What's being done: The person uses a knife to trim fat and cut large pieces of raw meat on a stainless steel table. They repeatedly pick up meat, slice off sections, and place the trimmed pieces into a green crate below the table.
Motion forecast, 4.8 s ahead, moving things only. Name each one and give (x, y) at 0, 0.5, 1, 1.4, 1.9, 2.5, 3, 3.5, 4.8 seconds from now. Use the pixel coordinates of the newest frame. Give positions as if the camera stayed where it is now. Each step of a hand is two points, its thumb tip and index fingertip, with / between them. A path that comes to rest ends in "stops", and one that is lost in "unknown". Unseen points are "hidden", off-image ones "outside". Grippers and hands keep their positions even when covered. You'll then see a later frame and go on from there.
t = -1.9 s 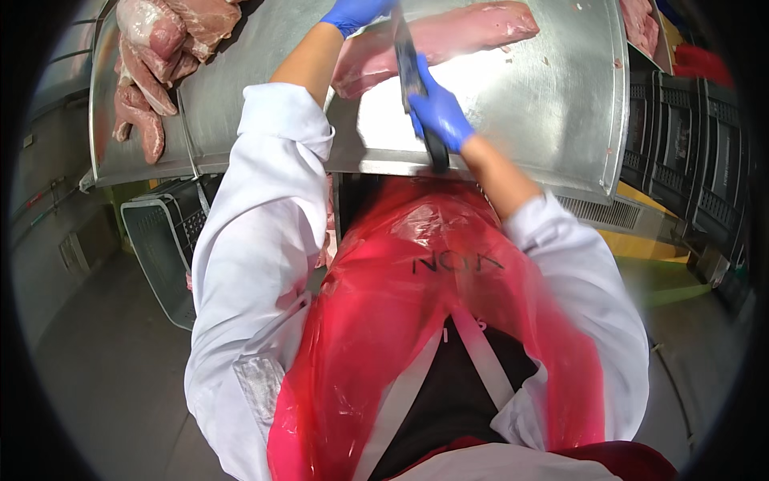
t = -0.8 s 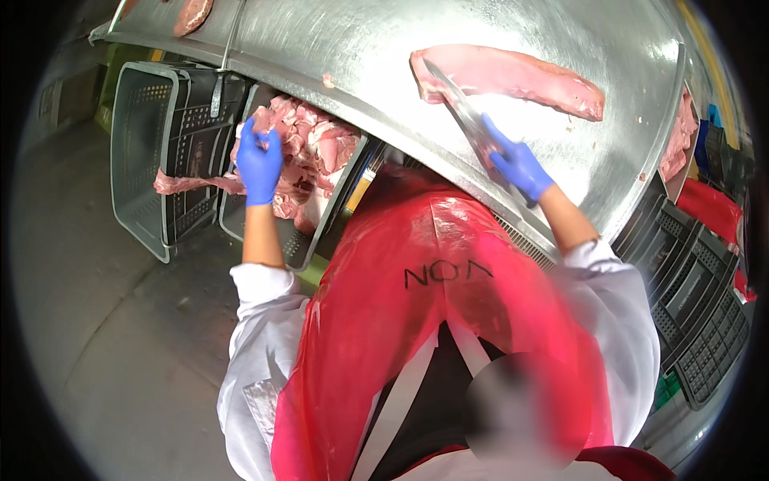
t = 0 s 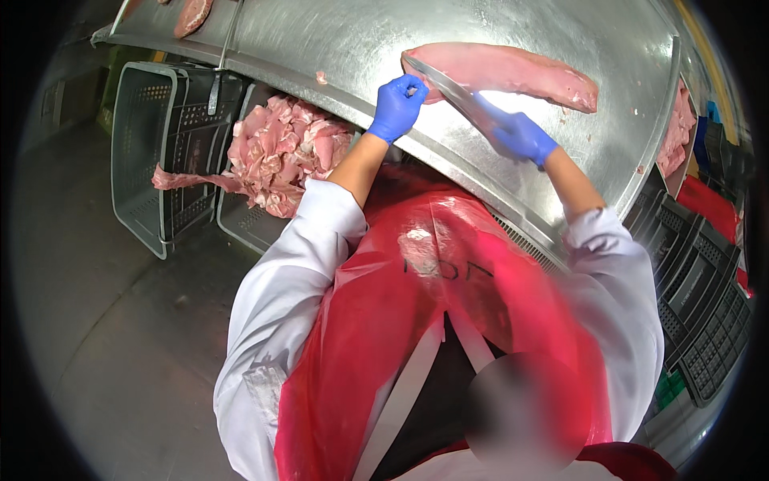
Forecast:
large black-handled knife: (469, 106) (502, 116) (572, 86) (528, 74) (536, 206) (581, 262) (590, 244) (577, 173) (580, 172)
trimmed pink pork loin: (502, 70) (502, 70) (502, 70) (504, 78) (424, 74) (511, 62) (647, 117) hidden hidden
cut half of pork loin: hidden hidden hidden hidden (554, 94) (572, 93) (714, 153) hidden hidden
fat-covered pork loin: hidden hidden hidden hidden outside outside outside outside (471, 26)
small meat trimming: (412, 91) (383, 103) hidden hidden hidden hidden hidden hidden hidden
left hand: (424, 90)/(421, 91) (369, 102)/(367, 105) (366, 79)/(352, 46) (480, 86)/(475, 63) (448, 56)/(449, 46) (549, 107)/(560, 65) (702, 147)/(688, 129) outside (480, 39)/outside
right hand: (483, 122)/(466, 90) (547, 128)/(515, 106) (566, 102)/(581, 73) (532, 80)/(545, 50) (526, 234)/(551, 209) (570, 273)/(593, 260) (576, 256)/(597, 241) (568, 192)/(587, 176) (571, 177)/(585, 170)

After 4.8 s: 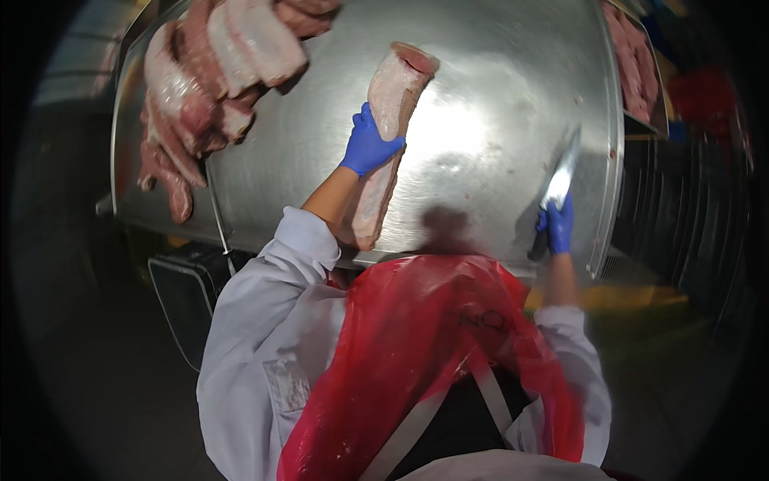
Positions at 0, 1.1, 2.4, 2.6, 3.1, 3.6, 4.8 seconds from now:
large black-handled knife: (556, 192) (500, 70) (440, 258) (512, 268) (583, 258) (559, 173) (435, 271)
fat-covered pork loin: (387, 138) (457, 95) (440, 130) (449, 108) (436, 154) (444, 157) (406, 283)
long thin strip of meat: hidden hidden hidden hidden hidden (463, 76) (340, 321)
left hand: (404, 138)/(366, 98) (480, 57)/(479, 31) (459, 99)/(454, 70) (460, 104)/(438, 69) (417, 146)/(413, 134) (468, 83)/(455, 80) (231, 258)/(232, 258)
right hand: (549, 203)/(561, 186) (499, 58)/(506, 36) (444, 272)/(456, 232) (508, 304)/(521, 267) (575, 280)/(593, 254) (554, 179)/(568, 147) (444, 280)/(427, 243)

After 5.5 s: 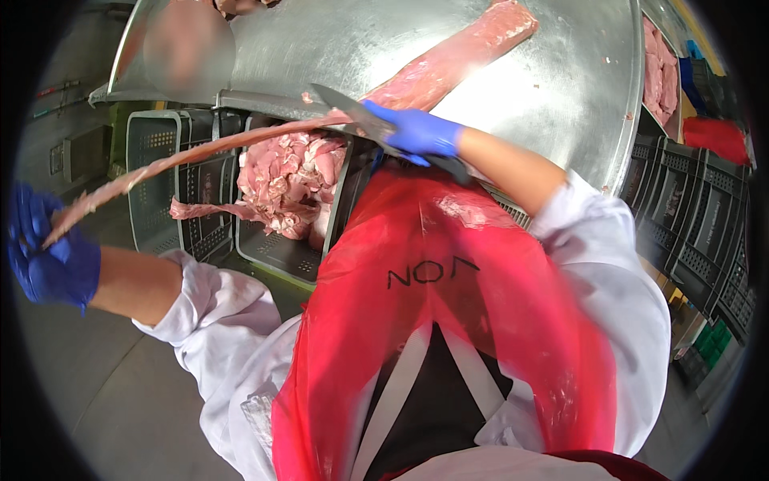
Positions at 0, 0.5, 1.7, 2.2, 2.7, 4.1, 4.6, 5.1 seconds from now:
large black-handled knife: (375, 127) (496, 20) (482, 46) (545, 128) (448, 29) (535, 147) (595, 170) (603, 223)
fat-covered pork loin: (442, 66) (453, 64) (490, 60) (490, 60) (490, 60) (490, 60) (480, 67) (484, 74)
long thin strip of meat: (192, 154) (197, 175) hidden hidden hidden hidden hidden hidden
right hand: (386, 137)/(363, 102) (459, 10)/outside (492, 51)/(467, 22) (566, 149)/(552, 104) (474, 49)/(459, 17) (543, 180)/(546, 140) (583, 195)/(610, 175) (588, 238)/(611, 228)

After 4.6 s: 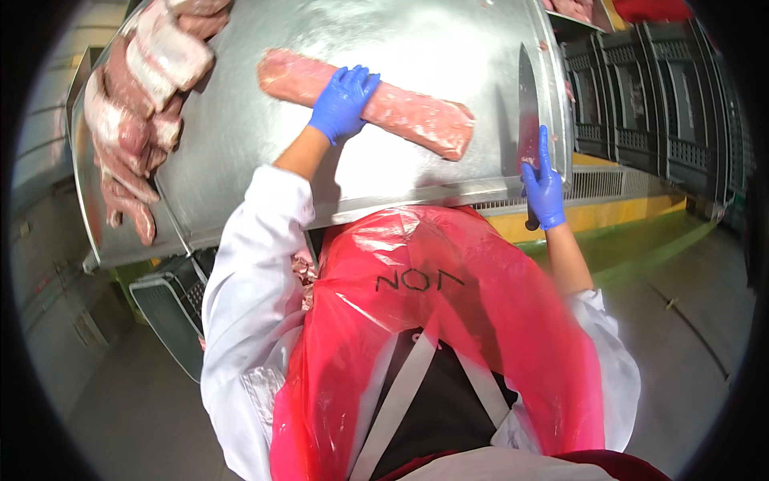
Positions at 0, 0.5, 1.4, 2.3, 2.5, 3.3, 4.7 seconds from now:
large black-handled knife: (529, 135) (570, 172) (514, 94) (456, 81) (446, 81) (435, 95) (433, 73)
fat-covered pork loin: (367, 102) (368, 108) (373, 87) (372, 100) (361, 101) (365, 104) (352, 78)
wide strip of fat and meat: hidden hidden hidden hidden hidden (460, 35) (359, 139)
left hand: (361, 110)/(370, 81) (377, 74)/(372, 62) (436, 59)/(426, 50) (430, 45)/(419, 41) (419, 33)/(409, 27) (469, 36)/(464, 35) (338, 168)/(310, 166)
right hand: (529, 167)/(548, 130) (560, 195)/(580, 171) (507, 103)/(516, 72) (464, 92)/(451, 56) (456, 95)/(445, 60) (438, 110)/(431, 99) (434, 96)/(429, 53)

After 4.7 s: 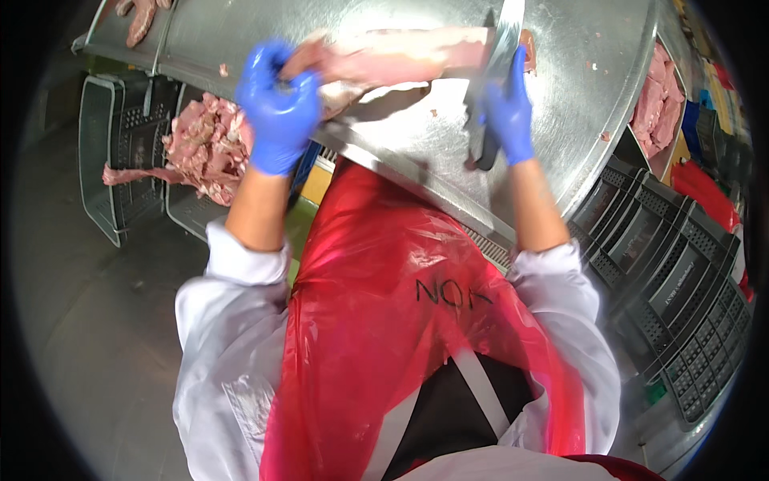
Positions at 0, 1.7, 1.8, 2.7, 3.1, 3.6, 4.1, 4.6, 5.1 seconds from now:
large black-handled knife: (500, 66) (357, 53) (342, 60) (231, 59) (466, 216) (511, 167) (512, 173) (495, 150) (420, 87)
wide strip of fat and meat: (384, 58) outside outside (513, 11) (424, 101) (390, 108) (520, 49) (388, 78) (361, 102)
left hand: (341, 70)/(314, 49) (582, 46)/(570, 17) (577, 42)/(564, 11) unknown
right hand: (483, 85)/(511, 49) (349, 64)/(377, 33) (342, 68)/(370, 36) (243, 82)/(256, 35) (482, 248)/(478, 198) (514, 187)/(522, 150) (520, 197)/(523, 161) (503, 188)/(518, 148) (440, 126)/(430, 83)

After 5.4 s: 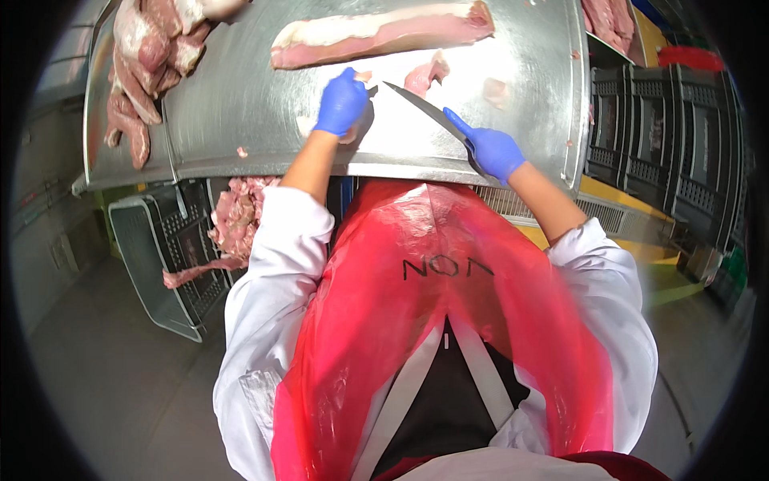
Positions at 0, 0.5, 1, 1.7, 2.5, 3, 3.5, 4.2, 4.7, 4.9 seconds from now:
large black-handled knife: (442, 120) (509, 140) (588, 187) (500, 39) (475, 59) (533, 86) (468, 16) (460, 32) (441, 45) (439, 25)
pink meat offcut: (425, 76) (425, 76) (401, 64) hidden hidden hidden hidden hidden hidden hidden
left hand: (365, 79)/(360, 77) (682, 49)/(674, 34) (426, 90)/(418, 83) (226, 185)/(223, 187) (412, 21)/(416, 12) (467, 15)/(453, 8) (442, 7)/(431, 8) (452, 3)/(444, 6) outside outside
right hand: (472, 141)/(446, 109) (519, 175)/(525, 137) (573, 211)/(595, 189) (506, 58)/(509, 26) (475, 64)/(489, 38) (524, 96)/(548, 76) (467, 22)/outside (464, 48)/(467, 20) (439, 42)/(446, 20) (430, 40)/(435, 17)

